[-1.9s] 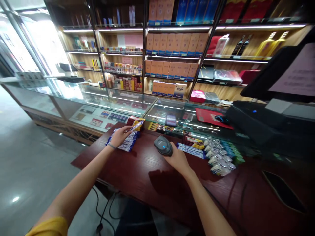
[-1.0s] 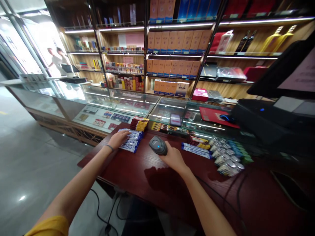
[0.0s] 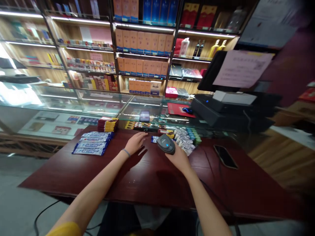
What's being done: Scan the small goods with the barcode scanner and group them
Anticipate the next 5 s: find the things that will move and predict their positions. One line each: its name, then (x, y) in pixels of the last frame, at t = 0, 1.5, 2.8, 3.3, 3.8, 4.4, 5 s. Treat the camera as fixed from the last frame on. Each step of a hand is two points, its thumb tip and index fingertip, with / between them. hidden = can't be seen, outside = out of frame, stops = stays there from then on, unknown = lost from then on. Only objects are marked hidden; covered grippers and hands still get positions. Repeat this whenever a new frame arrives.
gray handheld barcode scanner: (166, 144) (179, 144) (146, 144) (132, 145) (133, 145) (159, 145) (184, 145)
blue and white stick packet: hidden (151, 136) (110, 130) (94, 140) (94, 140) hidden hidden
left hand: (144, 139)/(148, 135) (150, 135)/(152, 136) (110, 134)/(110, 130) (88, 149)/(94, 145) (92, 149)/(96, 143) (133, 142)/(136, 136) (162, 144)/(166, 139)
right hand: (166, 152)/(168, 142) (178, 152)/(180, 143) (147, 153)/(148, 143) (133, 153)/(134, 146) (135, 154)/(136, 145) (159, 153)/(161, 142) (183, 154)/(185, 144)

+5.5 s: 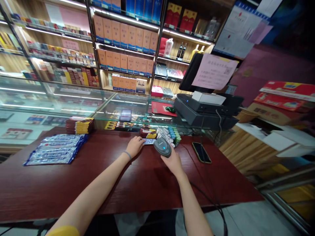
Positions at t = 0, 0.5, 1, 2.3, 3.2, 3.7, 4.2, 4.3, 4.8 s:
gray handheld barcode scanner: (163, 147) (160, 147) (143, 152) (98, 149) (126, 145) (155, 142) (163, 142) (162, 143) (163, 145)
blue and white stick packet: (149, 142) (133, 137) (124, 141) (59, 143) hidden hidden hidden hidden hidden
left hand: (144, 144)/(146, 142) (132, 138)/(133, 138) (124, 141)/(125, 141) (48, 151)/(57, 147) (92, 141)/(97, 135) (132, 142)/(136, 136) (142, 143)/(146, 139) (142, 143)/(146, 139) (137, 141)/(140, 141)
right hand: (162, 155)/(164, 145) (158, 155)/(161, 146) (143, 161)/(144, 150) (99, 158)/(102, 149) (126, 154)/(129, 144) (153, 151)/(156, 140) (160, 150)/(164, 140) stops

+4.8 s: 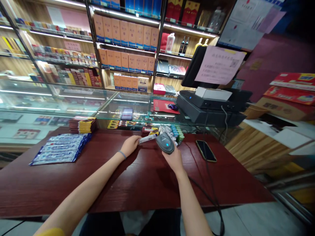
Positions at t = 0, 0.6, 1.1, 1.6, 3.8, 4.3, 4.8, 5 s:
gray handheld barcode scanner: (165, 143) (154, 150) (153, 150) (154, 144) hidden hidden (161, 139) (150, 144)
blue and white stick packet: (147, 138) (130, 135) (130, 135) (101, 121) hidden hidden hidden hidden
yellow and dark red snack packet: hidden hidden hidden hidden (153, 132) (153, 132) (132, 132) (128, 131)
left hand: (139, 140)/(142, 140) (128, 138)/(129, 136) (128, 139)/(130, 137) (104, 124)/(103, 119) (144, 138)/(149, 131) (148, 136)/(152, 133) (130, 135)/(131, 135) (126, 135)/(127, 134)
right hand: (163, 150)/(166, 141) (153, 157)/(155, 146) (153, 157)/(155, 149) (152, 151)/(154, 144) unknown

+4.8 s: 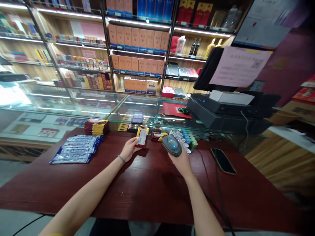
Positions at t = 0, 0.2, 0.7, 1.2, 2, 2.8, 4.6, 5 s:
gray handheld barcode scanner: (172, 145) (161, 150) (155, 155) (157, 154) (161, 150) (164, 149) (185, 133) (175, 120)
yellow and dark red snack packet: (142, 136) (138, 135) (134, 133) (131, 134) (112, 120) (96, 122) hidden hidden
yellow and dark red snack packet: hidden hidden hidden hidden hidden hidden (162, 136) (152, 133)
left hand: (140, 139)/(141, 139) (137, 139)/(137, 138) (136, 139)/(134, 136) (136, 138)/(134, 134) (111, 125)/(110, 123) (90, 127)/(97, 123) (161, 142)/(165, 140) (148, 135)/(148, 132)
right hand: (168, 152)/(172, 142) (161, 158)/(163, 148) (156, 164)/(157, 150) (156, 162)/(157, 153) (159, 157)/(161, 151) (161, 155)/(164, 149) (180, 138)/(183, 134) (170, 127)/(173, 124)

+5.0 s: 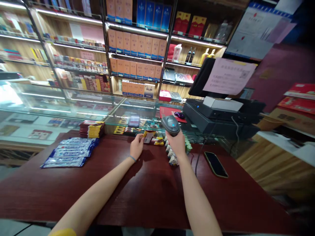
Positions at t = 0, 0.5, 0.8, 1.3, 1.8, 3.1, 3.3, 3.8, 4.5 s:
gray handheld barcode scanner: (171, 125) (148, 129) (130, 142) (130, 143) (132, 140) (145, 132) (159, 125) (190, 123) (190, 123)
yellow and dark red snack packet: (148, 137) (116, 133) (113, 134) (114, 134) (96, 120) (94, 122) stops
left hand: (145, 138)/(145, 136) (115, 137)/(114, 136) (113, 137)/(110, 135) (113, 136)/(110, 136) (91, 125)/(90, 123) (104, 130)/(106, 124) (122, 132)/(125, 127) (155, 143)/(158, 138) (156, 144)/(159, 143)
right hand: (166, 131)/(169, 128) (144, 137)/(147, 134) (130, 149)/(133, 143) (130, 151)/(132, 144) (132, 148)/(134, 141) (142, 138)/(144, 134) (155, 133)/(158, 132) (183, 130)/(187, 133) (184, 129)/(187, 132)

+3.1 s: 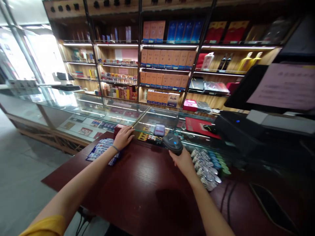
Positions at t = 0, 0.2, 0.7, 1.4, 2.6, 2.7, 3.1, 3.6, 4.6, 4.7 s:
gray handheld barcode scanner: (173, 144) (190, 139) (231, 142) (231, 142) (161, 153) (161, 152) (163, 149) (162, 149) (171, 144) (180, 141)
yellow and dark red snack packet: hidden hidden (185, 153) (185, 154) (142, 141) (142, 141) (142, 141) (128, 124) (125, 126) (125, 126)
left hand: (134, 135)/(136, 130) (149, 140)/(152, 136) (181, 157)/(185, 152) (182, 159)/(186, 159) (141, 143)/(139, 142) (141, 143)/(139, 142) (140, 141)/(139, 141) (125, 127)/(127, 124) (130, 134)/(133, 128) (137, 136)/(140, 130)
right hand: (169, 150)/(171, 145) (185, 147)/(187, 146) (221, 149)/(226, 153) (222, 149)/(227, 153) (161, 162)/(163, 153) (162, 161)/(163, 152) (163, 158)/(165, 151) (160, 157)/(162, 147) (166, 153)/(168, 147) (178, 149)/(180, 149)

